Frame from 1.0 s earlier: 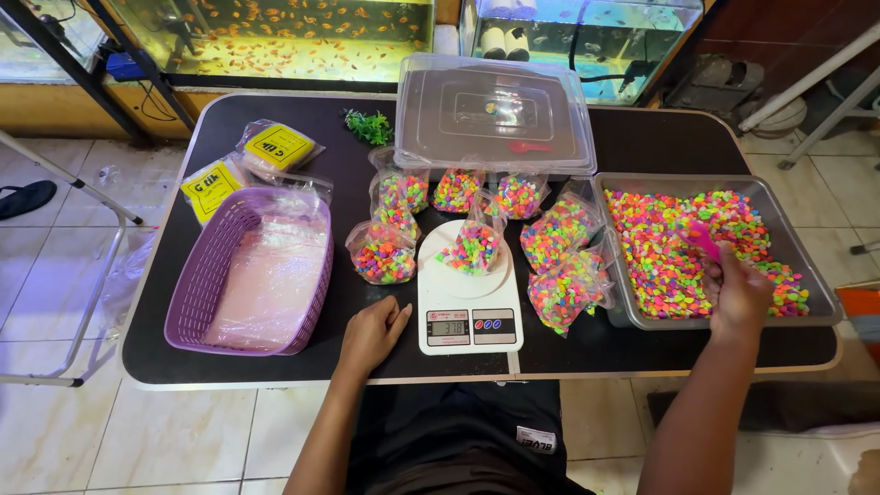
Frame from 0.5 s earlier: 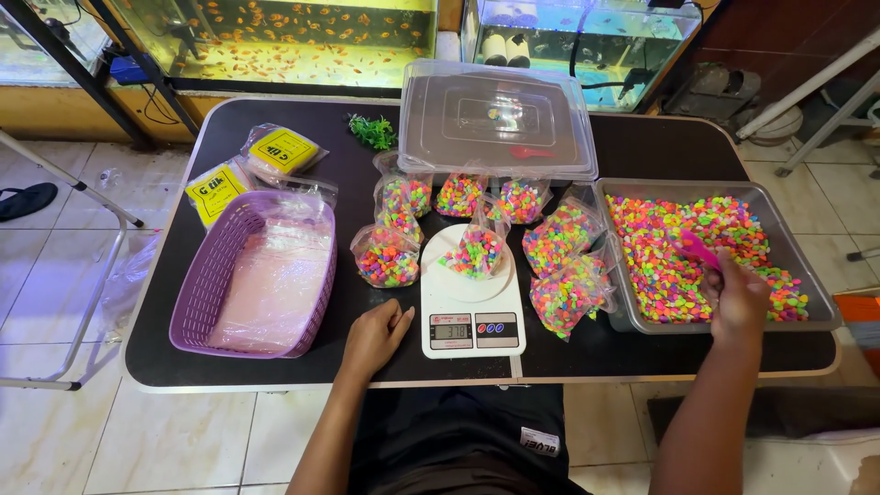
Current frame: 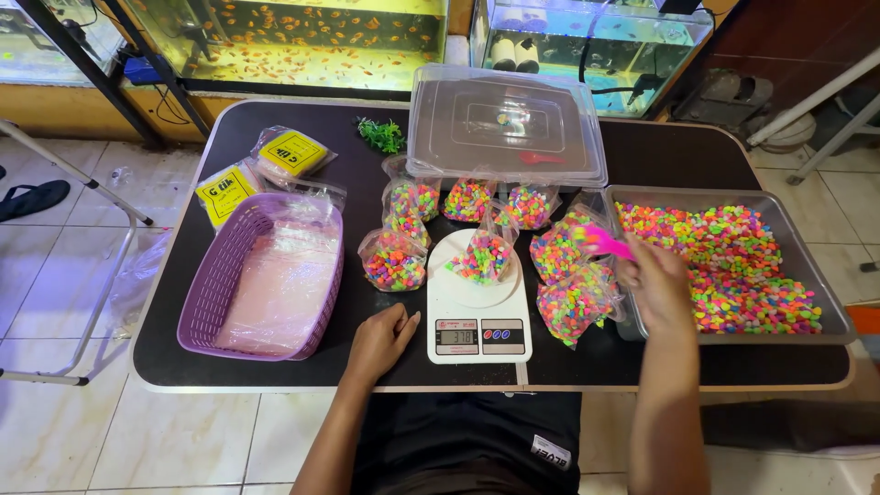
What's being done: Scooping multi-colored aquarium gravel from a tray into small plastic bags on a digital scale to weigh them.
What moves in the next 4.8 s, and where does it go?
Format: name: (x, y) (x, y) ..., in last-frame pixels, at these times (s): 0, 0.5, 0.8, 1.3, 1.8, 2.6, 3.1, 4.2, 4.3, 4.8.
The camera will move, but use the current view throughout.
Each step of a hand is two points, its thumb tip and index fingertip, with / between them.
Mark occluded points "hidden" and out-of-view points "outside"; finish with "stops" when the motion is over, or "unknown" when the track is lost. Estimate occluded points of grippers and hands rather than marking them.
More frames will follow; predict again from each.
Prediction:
pink plastic scoop: (609, 245) (535, 241) (525, 243) (570, 247) (690, 274) (667, 265) (657, 263) (679, 254) (678, 252) (596, 249)
right hand: (633, 235)/(627, 259) (549, 235)/(547, 258) (520, 241)/(531, 250) (572, 256)/(576, 257) (704, 263)/(704, 280) (679, 258)/(675, 278) (666, 264)/(663, 272) (693, 260)/(683, 264) (693, 259)/(682, 263) (617, 251)/(609, 248)

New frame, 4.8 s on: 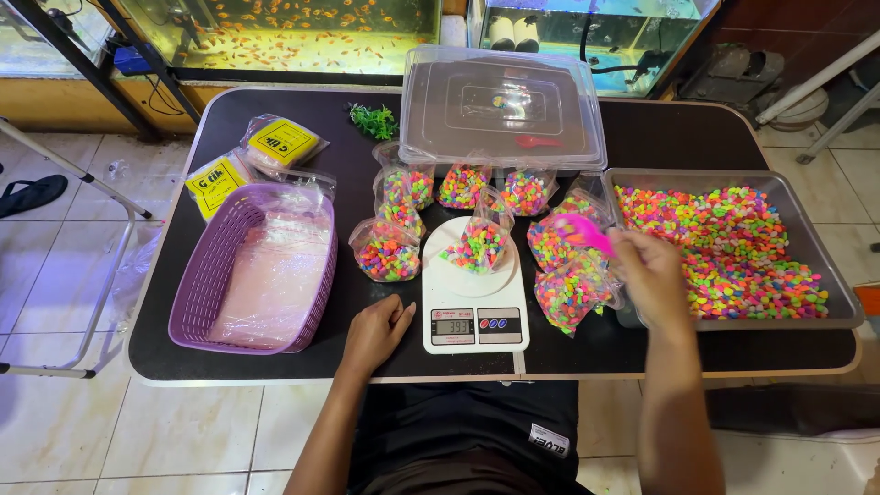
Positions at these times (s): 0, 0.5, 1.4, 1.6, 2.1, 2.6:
pink plastic scoop: (593, 237) (525, 230) (575, 245) (641, 249) (718, 294) (705, 294)
right hand: (614, 239)/(606, 236) (525, 229)/(530, 240) (573, 248)/(577, 246) (644, 248)/(658, 252) (724, 283)/(738, 293) (716, 289)/(725, 296)

